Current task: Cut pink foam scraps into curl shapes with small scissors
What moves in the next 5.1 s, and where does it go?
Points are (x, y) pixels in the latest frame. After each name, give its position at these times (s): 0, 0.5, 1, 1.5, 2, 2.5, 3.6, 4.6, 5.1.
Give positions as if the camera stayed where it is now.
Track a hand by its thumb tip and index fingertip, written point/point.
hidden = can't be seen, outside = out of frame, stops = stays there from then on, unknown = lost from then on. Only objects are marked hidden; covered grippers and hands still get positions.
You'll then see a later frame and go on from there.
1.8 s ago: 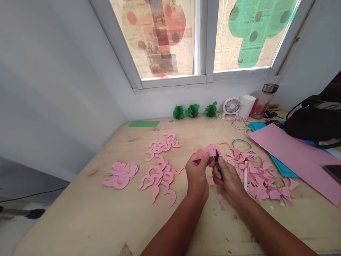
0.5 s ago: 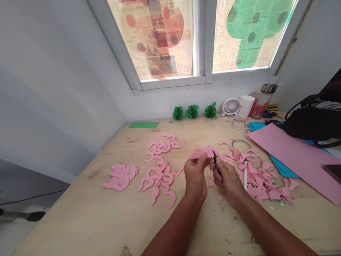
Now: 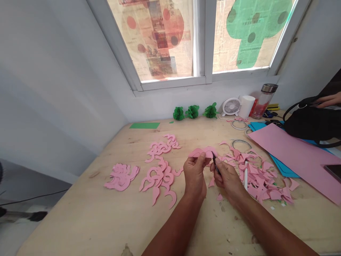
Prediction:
pink foam curl piece: (205, 153) (202, 153) (202, 151) (210, 149) (211, 150) (212, 150) (209, 153) stops
left hand: (204, 153)/(205, 155) (202, 153)/(201, 155) (200, 152)/(197, 155) (209, 156)/(206, 160) (210, 156)/(208, 161) (210, 156)/(208, 160) (209, 156)/(206, 162) stops

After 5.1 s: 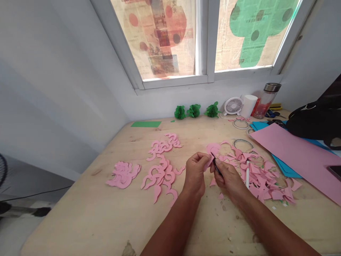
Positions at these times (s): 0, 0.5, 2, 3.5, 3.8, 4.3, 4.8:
small black scissors: (216, 166) (216, 165) (217, 166) (219, 171) (219, 171) (220, 174) (220, 174)
right hand: (216, 159)/(212, 171) (215, 160)/(213, 172) (215, 160)/(213, 172) (217, 161)/(220, 175) stops

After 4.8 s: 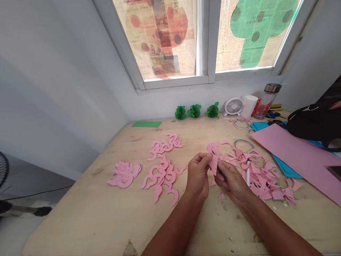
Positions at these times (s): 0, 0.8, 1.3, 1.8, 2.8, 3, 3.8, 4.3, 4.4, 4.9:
small black scissors: (221, 174) (221, 174) (220, 175) (220, 176) (218, 171) (218, 171) (217, 168) stops
right hand: (218, 160)/(221, 176) (217, 160)/(217, 172) (216, 161)/(221, 175) (217, 160)/(216, 173) (215, 162)/(212, 172) (214, 163)/(212, 171) (215, 163)/(215, 172) stops

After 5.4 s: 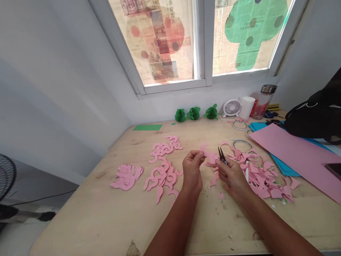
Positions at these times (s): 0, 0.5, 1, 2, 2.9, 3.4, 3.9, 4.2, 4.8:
small black scissors: (223, 158) (223, 158) (223, 156) (223, 164) (216, 166) stops
pink foam curl piece: (208, 154) (212, 153) (210, 153) (209, 149) (213, 150) stops
left hand: (204, 153)/(202, 155) (215, 158)/(214, 160) (211, 158)/(208, 158) (206, 153)/(205, 155) stops
right hand: (216, 159)/(221, 167) (215, 160)/(217, 165) (217, 158)/(220, 165) (222, 156)/(217, 164) (216, 159)/(212, 170) stops

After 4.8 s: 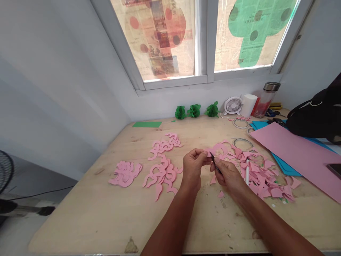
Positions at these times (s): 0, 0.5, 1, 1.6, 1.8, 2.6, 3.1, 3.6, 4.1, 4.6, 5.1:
small black scissors: (215, 164) (215, 163) (214, 162) (213, 163) (219, 157) (231, 152) (218, 165) (217, 165) (217, 165) (215, 164) (214, 163)
pink foam curl piece: (215, 149) (216, 150) (215, 154) (210, 148) (211, 147) (217, 150) (207, 146) stops
left hand: (208, 152)/(207, 154) (208, 152)/(207, 155) (208, 152)/(207, 155) (204, 150)/(203, 154) (205, 151)/(204, 153) (217, 157)/(215, 160) (208, 152)/(207, 154) (210, 153)/(208, 156) stops
right hand: (215, 158)/(213, 170) (214, 159)/(212, 171) (213, 160)/(212, 173) (213, 160)/(211, 172) (214, 159)/(213, 166) (222, 155)/(223, 158) (216, 157)/(212, 168) (216, 157)/(211, 168) (216, 158)/(212, 169) stops

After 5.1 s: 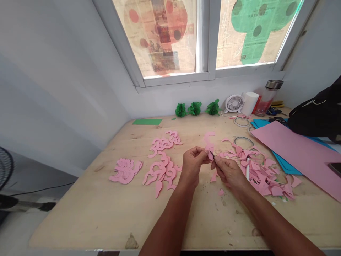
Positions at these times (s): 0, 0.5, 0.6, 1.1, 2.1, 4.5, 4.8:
small black scissors: (215, 161) (214, 160) (214, 159) (215, 159) (215, 159) (237, 149) (239, 149)
pink foam curl piece: (209, 145) (209, 145) (209, 145) (209, 144) (209, 144) (216, 151) (221, 154)
left hand: (210, 151)/(209, 155) (210, 151)/(209, 155) (210, 151)/(209, 156) (210, 151)/(209, 155) (210, 151)/(209, 155) (215, 154)/(213, 158) (220, 158)/(217, 158)
right hand: (216, 157)/(213, 169) (215, 156)/(213, 169) (215, 156)/(213, 169) (215, 156)/(213, 169) (215, 156)/(214, 170) (229, 149)/(227, 148) (228, 148)/(231, 154)

